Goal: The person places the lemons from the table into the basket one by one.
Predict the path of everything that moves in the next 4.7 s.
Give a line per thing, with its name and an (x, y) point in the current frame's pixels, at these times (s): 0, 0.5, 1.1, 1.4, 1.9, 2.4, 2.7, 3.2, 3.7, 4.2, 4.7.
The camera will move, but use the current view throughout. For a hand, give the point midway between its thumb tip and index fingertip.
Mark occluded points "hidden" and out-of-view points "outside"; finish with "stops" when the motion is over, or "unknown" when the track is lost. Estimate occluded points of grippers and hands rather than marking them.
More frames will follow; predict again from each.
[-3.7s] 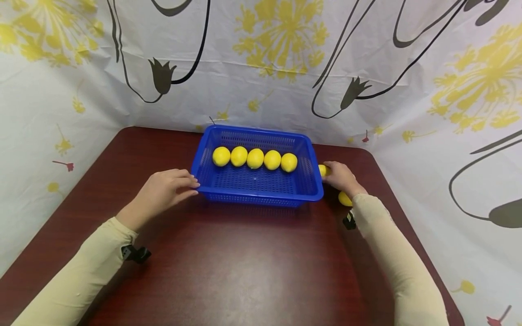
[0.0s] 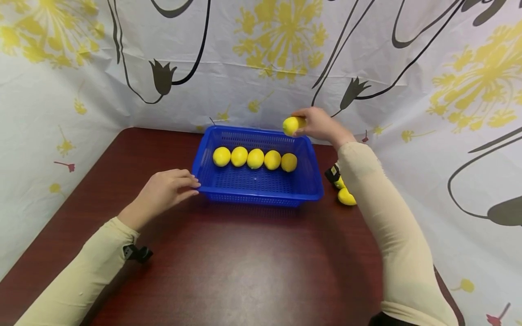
yellow lemon: (292, 126) (269, 135) (244, 150) (237, 157) (231, 166) (227, 173) (225, 174) (225, 175) (225, 176) (224, 177) (261, 186)
right hand: (296, 125) (270, 135) (245, 151) (238, 158) (232, 167) (229, 174) stops

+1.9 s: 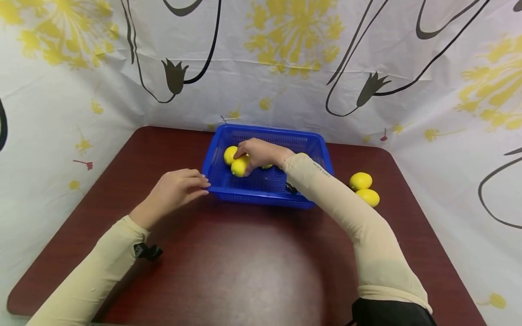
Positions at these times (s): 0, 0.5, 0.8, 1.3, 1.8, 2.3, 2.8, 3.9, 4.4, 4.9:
yellow lemon: (241, 167) (236, 174) (235, 174) (234, 175) (234, 176) (234, 177) (271, 187) stops
right hand: (243, 167) (239, 174) (238, 175) (237, 176) (238, 176) (239, 176) (238, 172) (243, 160) (254, 147) (263, 152)

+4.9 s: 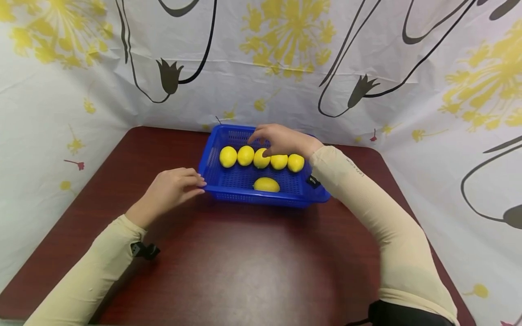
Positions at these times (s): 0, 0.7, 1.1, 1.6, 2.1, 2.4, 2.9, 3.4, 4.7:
right hand: (259, 151) (287, 148) (305, 147) (328, 150) (342, 155) (348, 160) (352, 170) (355, 176) (348, 175)

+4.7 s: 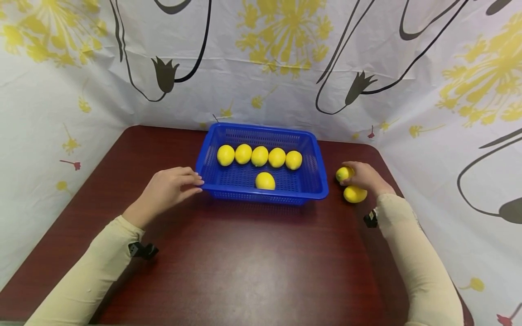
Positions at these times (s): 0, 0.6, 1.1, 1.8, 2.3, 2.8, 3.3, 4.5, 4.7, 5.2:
yellow lemon: (346, 175) (345, 174) (347, 171) (350, 152) (348, 145) (340, 139) (324, 134) (282, 135) (279, 136) (266, 140)
right hand: (346, 173) (347, 172) (349, 168) (352, 149) (351, 143) (343, 137) (327, 131) (283, 135) (279, 136) (265, 141)

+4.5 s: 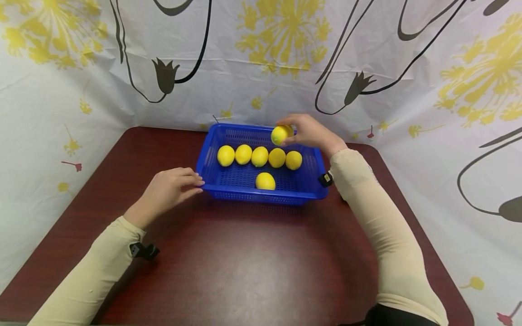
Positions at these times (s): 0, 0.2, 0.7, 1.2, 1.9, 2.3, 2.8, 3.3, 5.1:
yellow lemon: (281, 135) (279, 136) (266, 140) (251, 146) (239, 157) (236, 164) (236, 167) (235, 170) (258, 179)
right hand: (282, 135) (279, 136) (265, 142) (250, 149) (239, 159) (236, 165) (236, 170) (236, 172) (248, 146)

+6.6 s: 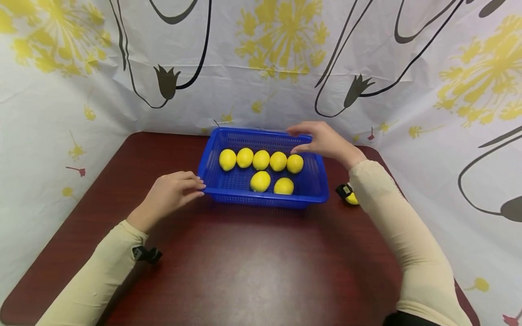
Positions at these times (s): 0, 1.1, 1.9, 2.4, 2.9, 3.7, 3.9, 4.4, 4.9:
yellow lemon: (353, 197) (353, 197) (353, 197) (355, 193) (354, 194) (356, 186) (359, 176) (364, 154) (341, 138)
right hand: (293, 142) (346, 154) (356, 186) (356, 192) (354, 193) (357, 184) (360, 175) (365, 153) (343, 138)

